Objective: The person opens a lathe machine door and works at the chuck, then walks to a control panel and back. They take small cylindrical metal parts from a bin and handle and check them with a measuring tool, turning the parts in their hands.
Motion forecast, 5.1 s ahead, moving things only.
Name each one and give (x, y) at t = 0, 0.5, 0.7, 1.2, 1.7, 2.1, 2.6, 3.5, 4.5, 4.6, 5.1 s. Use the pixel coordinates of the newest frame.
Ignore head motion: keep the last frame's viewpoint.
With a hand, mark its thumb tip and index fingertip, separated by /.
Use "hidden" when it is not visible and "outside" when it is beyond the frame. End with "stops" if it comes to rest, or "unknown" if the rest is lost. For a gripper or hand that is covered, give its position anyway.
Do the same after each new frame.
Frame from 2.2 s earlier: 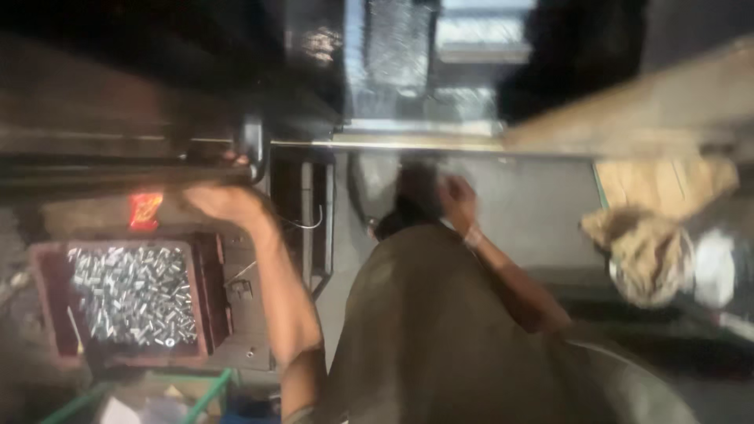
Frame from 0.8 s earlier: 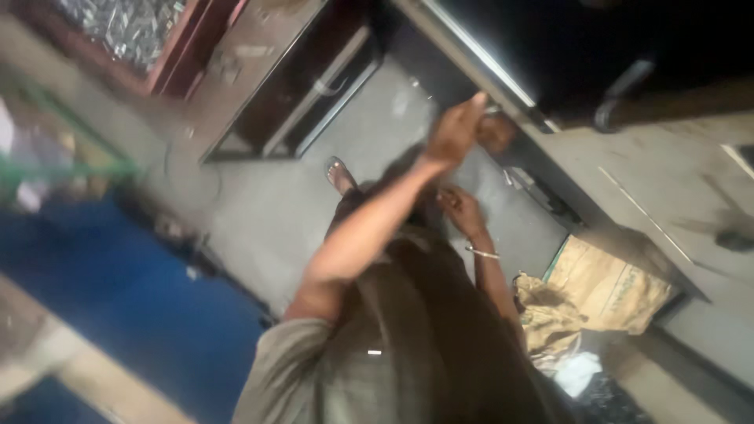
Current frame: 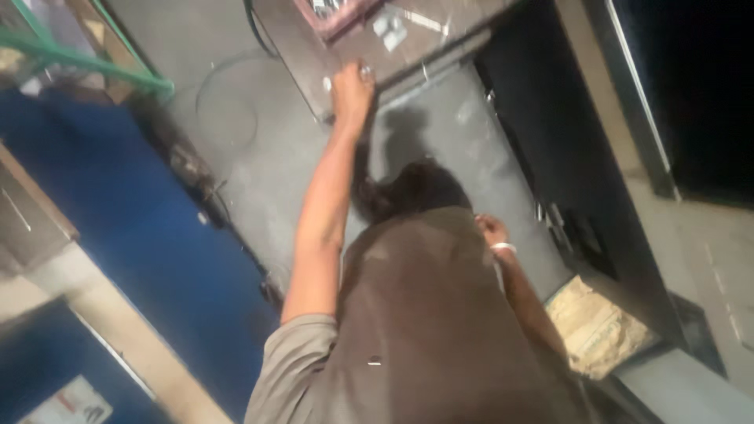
small cylindrical metal part: (366, 72) (352, 47) (347, 26) (347, 26) (347, 26) (347, 26) (347, 26) (347, 26) hidden hidden hidden
left hand: (372, 65)/(364, 60) (357, 46)/(350, 42) (364, 56)/(356, 54) (311, 165)/(306, 167) (306, 274)/(317, 278) (289, 281)/(301, 278) (311, 284)/(320, 278) (192, 230)/(198, 232) (191, 236)/(201, 235) (194, 230)/(202, 231) (196, 225)/(204, 222)
right hand: (482, 224)/(473, 199) (421, 170)/(422, 163) (412, 118)/(408, 119) (378, 138)/(376, 133) (313, 160)/(320, 158) (276, 175)/(283, 168) (220, 211)/(223, 210) (237, 136)/(247, 135) (233, 137)/(238, 131) (230, 130)/(242, 123) (222, 129)/(233, 122)

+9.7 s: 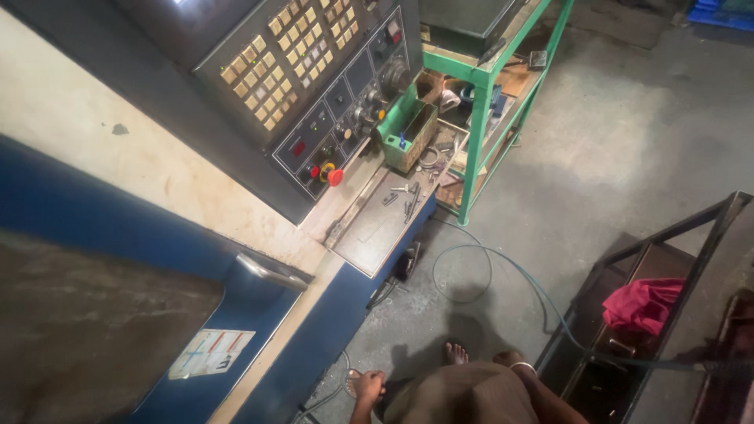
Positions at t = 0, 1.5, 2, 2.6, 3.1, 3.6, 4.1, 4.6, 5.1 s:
blue sliding lathe door with window: (106, 316) (111, 321) (116, 313) (107, 313) (109, 315) (101, 320) (96, 343) (74, 357) outside
left hand: (387, 363)/(387, 366) (293, 281)/(271, 270) (293, 265)/(277, 262) (293, 270)/(284, 268) (299, 266)/(270, 254) (295, 267)/(268, 253) (291, 288)/(272, 257) (291, 304)/(292, 278) (276, 342)/(280, 316)
right hand: (486, 361)/(489, 358) (483, 366)/(486, 363) (485, 363)/(490, 363) (489, 374)/(491, 365) (492, 382)/(493, 374) (491, 386)/(492, 381) (487, 384)/(486, 379) (451, 371)/(454, 376) (414, 347)/(426, 357)

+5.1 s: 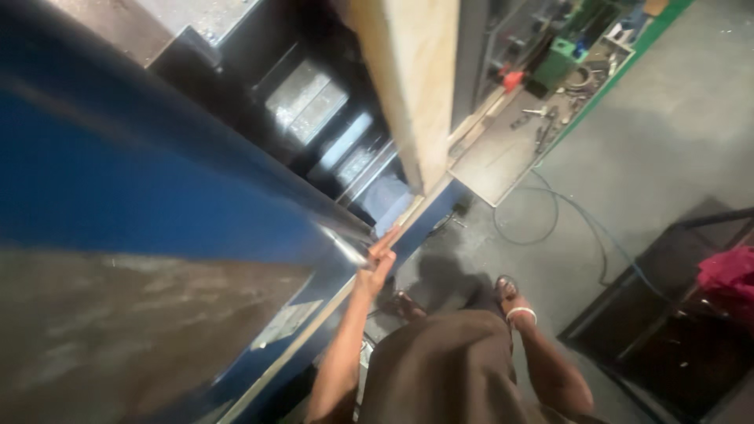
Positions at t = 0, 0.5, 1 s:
blue sliding lathe door with window: (135, 277) (150, 328) (121, 411)
left hand: (393, 255)/(394, 230) (364, 290)/(363, 274) (320, 314)/(324, 305)
right hand: (497, 278)/(503, 289) (303, 207)/(299, 208) (198, 175)/(198, 175)

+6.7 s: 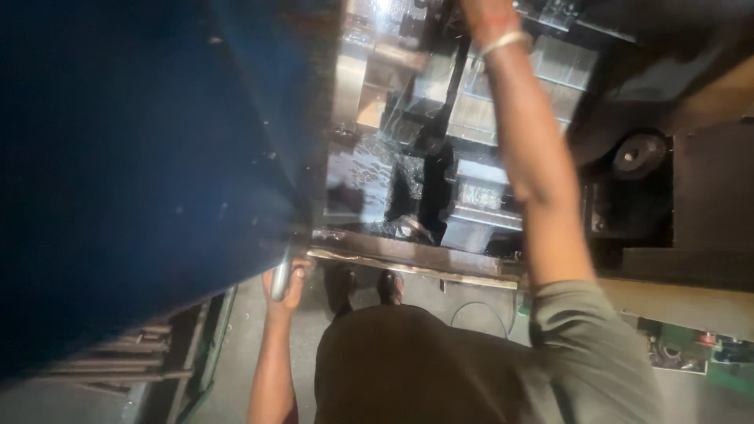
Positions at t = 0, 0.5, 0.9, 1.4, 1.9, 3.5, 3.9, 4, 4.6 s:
blue sliding lathe door with window: (141, 165) (144, 182) (149, 142) (140, 126) (224, 277) hidden hidden hidden (223, 199)
small cylindrical metal part: hidden hidden hidden (463, 299) (693, 388) outside hidden hidden hidden
left hand: (303, 269)/(306, 263) (301, 267)/(302, 257) (302, 268)/(308, 263) (287, 253)/(297, 255) (280, 257)/(268, 256) unknown

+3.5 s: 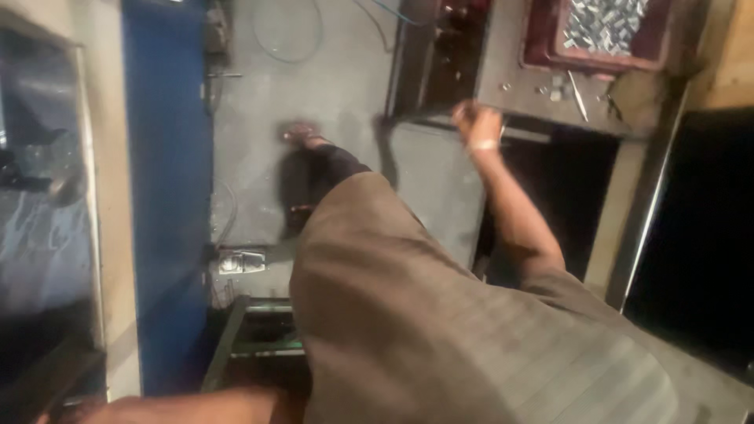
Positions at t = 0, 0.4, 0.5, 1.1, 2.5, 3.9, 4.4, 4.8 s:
small cylindrical metal part: (504, 87) (429, 102) (411, 105) (302, 126) hidden hidden hidden hidden
right hand: (454, 102)/(456, 104) (492, 74)/(491, 70) (492, 72)/(493, 67) (295, 137)/(294, 112) outside unknown

